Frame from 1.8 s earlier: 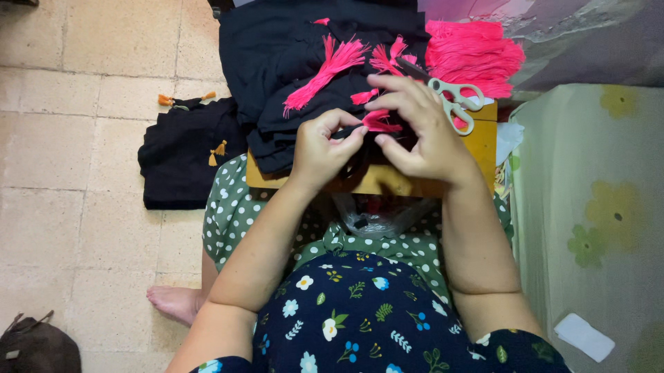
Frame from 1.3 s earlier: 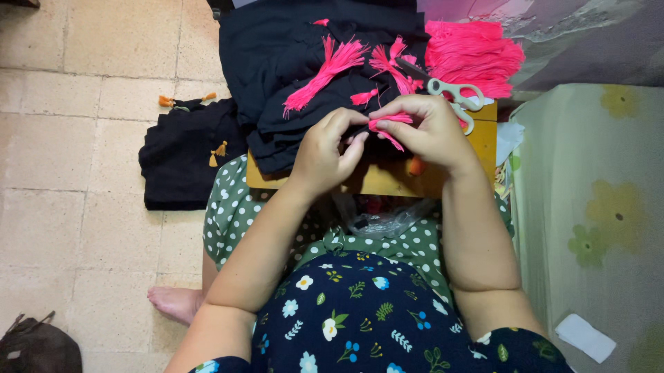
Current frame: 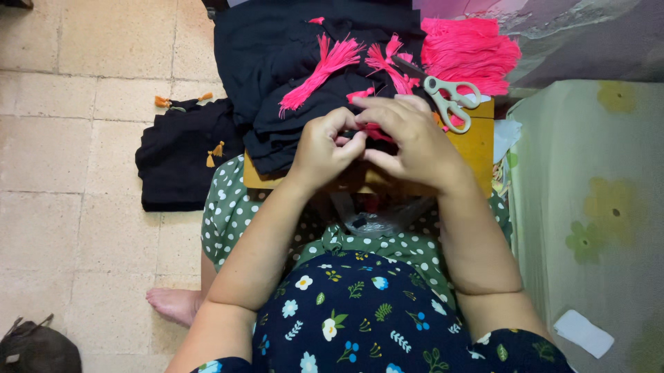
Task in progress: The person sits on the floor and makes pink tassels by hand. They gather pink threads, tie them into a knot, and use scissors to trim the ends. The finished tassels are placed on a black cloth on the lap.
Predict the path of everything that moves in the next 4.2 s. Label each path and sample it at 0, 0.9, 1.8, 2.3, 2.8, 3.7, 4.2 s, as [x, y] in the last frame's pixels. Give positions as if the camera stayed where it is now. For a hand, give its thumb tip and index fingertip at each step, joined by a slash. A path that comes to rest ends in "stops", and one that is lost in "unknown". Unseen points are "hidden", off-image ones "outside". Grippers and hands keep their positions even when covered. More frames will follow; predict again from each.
pink thread tassel: [376, 131] [368, 127] [372, 129] [369, 127] [374, 123] [347, 141] [352, 134]
black fabric drawstring: [345, 135] [345, 131] [342, 131] [340, 128] [346, 127] [358, 126] [360, 124]
left hand: [361, 136]/[360, 130] [361, 132]/[360, 128] [361, 131]/[365, 132] [359, 125]/[363, 127] [358, 126]/[368, 128] [347, 127]/[360, 136] [349, 133]/[361, 148]
right hand: [361, 154]/[357, 120] [370, 132]/[363, 125] [376, 129]/[373, 122] [370, 126]/[372, 127] [369, 125]/[363, 129] [366, 116]/[354, 115] [369, 120]/[366, 117]

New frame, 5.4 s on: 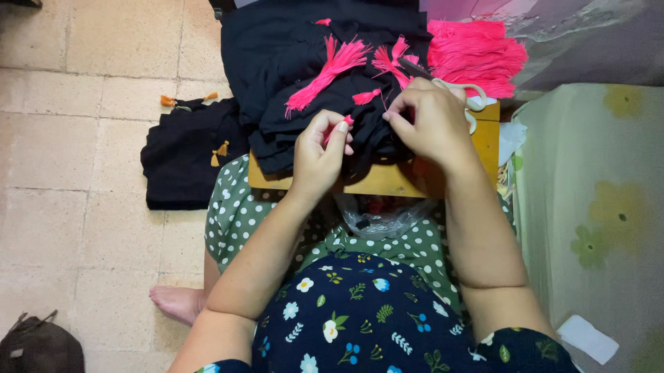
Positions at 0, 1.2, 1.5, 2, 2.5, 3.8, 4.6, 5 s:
pink thread tassel: [341, 125] [375, 135] [344, 126] [336, 125] [369, 136] [355, 129] [345, 124] [344, 128]
single pink tying thread: [384, 104] [365, 120] [360, 124] [350, 127] hidden hidden hidden hidden
left hand: [343, 125]/[352, 129] [367, 141]/[374, 135] [348, 124]/[352, 130] [341, 121]/[347, 127] [360, 139]/[361, 140] [359, 129]/[360, 132] [347, 119]/[351, 125] [353, 123]/[358, 127]
right hand: [389, 117]/[394, 117] [361, 135]/[367, 138] [362, 115]/[370, 113] [356, 132]/[354, 129] [363, 131]/[363, 135] [370, 115]/[371, 118] [353, 131]/[360, 122] [361, 116]/[359, 121]

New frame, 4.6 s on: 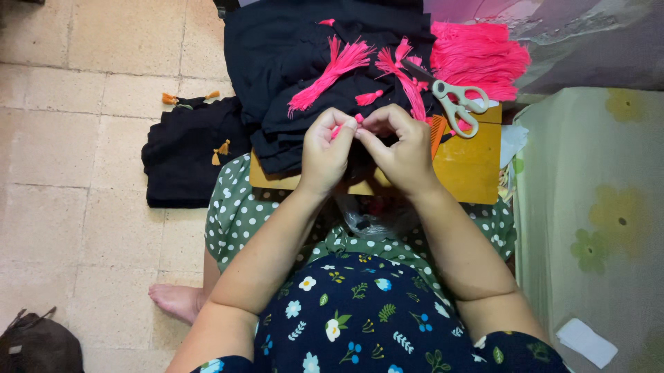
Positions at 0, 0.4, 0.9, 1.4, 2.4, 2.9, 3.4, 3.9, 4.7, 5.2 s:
pink thread tassel: [349, 124] [348, 129] [356, 111] [360, 118] [343, 127] [347, 126] stops
left hand: [350, 120]/[354, 125] [356, 123]/[361, 128] [365, 127]/[351, 122] [360, 125]/[358, 122] [365, 124]/[364, 120] [358, 121]/[360, 120] [361, 123]/[361, 127] [359, 118]/[362, 120] stops
right hand: [356, 132]/[363, 123] [364, 117]/[363, 122] [376, 103]/[377, 105] [369, 111]/[369, 111] [370, 117]/[371, 118] [363, 121]/[362, 119] [366, 126]/[371, 130] [366, 126]/[364, 122] [367, 116]/[365, 119] [370, 116]/[366, 107]

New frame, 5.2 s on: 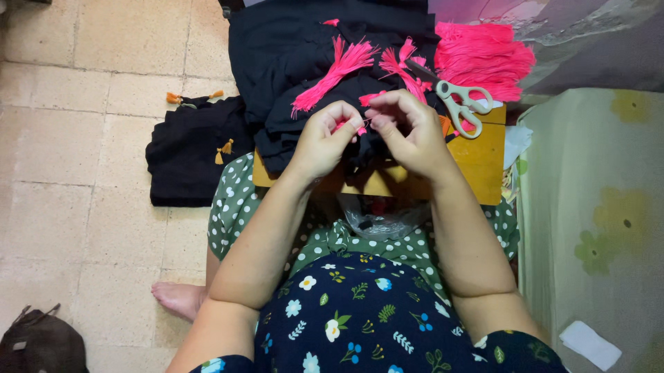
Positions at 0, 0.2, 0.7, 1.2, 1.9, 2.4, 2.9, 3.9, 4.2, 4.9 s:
pink thread tassel: [353, 128] [355, 128] [366, 114] [363, 124] [366, 129] [367, 133] [362, 132] [363, 103] [363, 94] [385, 97]
single pink tying thread: [367, 119] [370, 119] [376, 117] [372, 116] [366, 116] hidden hidden [366, 110] [358, 103] hidden
left hand: [361, 118]/[365, 121] [361, 117]/[364, 119] [348, 112]/[353, 124] [361, 114]/[363, 114] [364, 119]/[366, 121] [367, 121]/[366, 126] [360, 119]/[361, 123] [349, 113]/[343, 114] [364, 122]/[361, 118] [364, 123]/[357, 122]
right hand: [374, 115]/[370, 106] [370, 115]/[366, 117] [384, 102]/[385, 118] [370, 120]/[373, 123] [369, 119]/[370, 121] [373, 121]/[377, 126] [364, 121]/[366, 122] [390, 97]/[388, 104] [388, 98]/[387, 93] [385, 88]/[383, 85]

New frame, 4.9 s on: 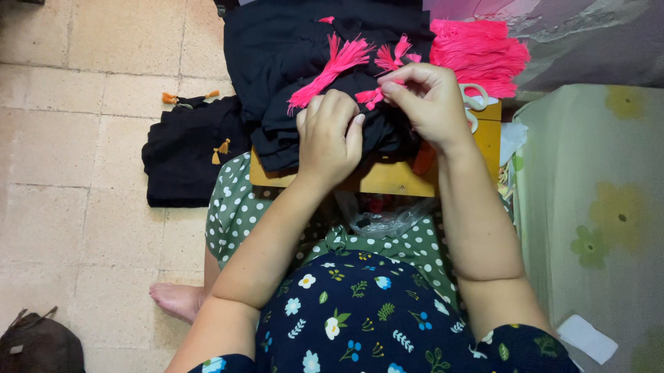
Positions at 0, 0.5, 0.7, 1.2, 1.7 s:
pink thread tassel: [382, 94] [364, 111] [369, 109] [364, 79] [364, 79]
left hand: [361, 121]/[354, 120] [352, 125]/[345, 128] [350, 123]/[342, 128] [355, 119]/[366, 98] [354, 122]/[370, 98]
right hand: [382, 85]/[380, 82] [364, 107]/[358, 108] [374, 102]/[371, 100] [427, 93]/[421, 84] [414, 98]/[414, 90]

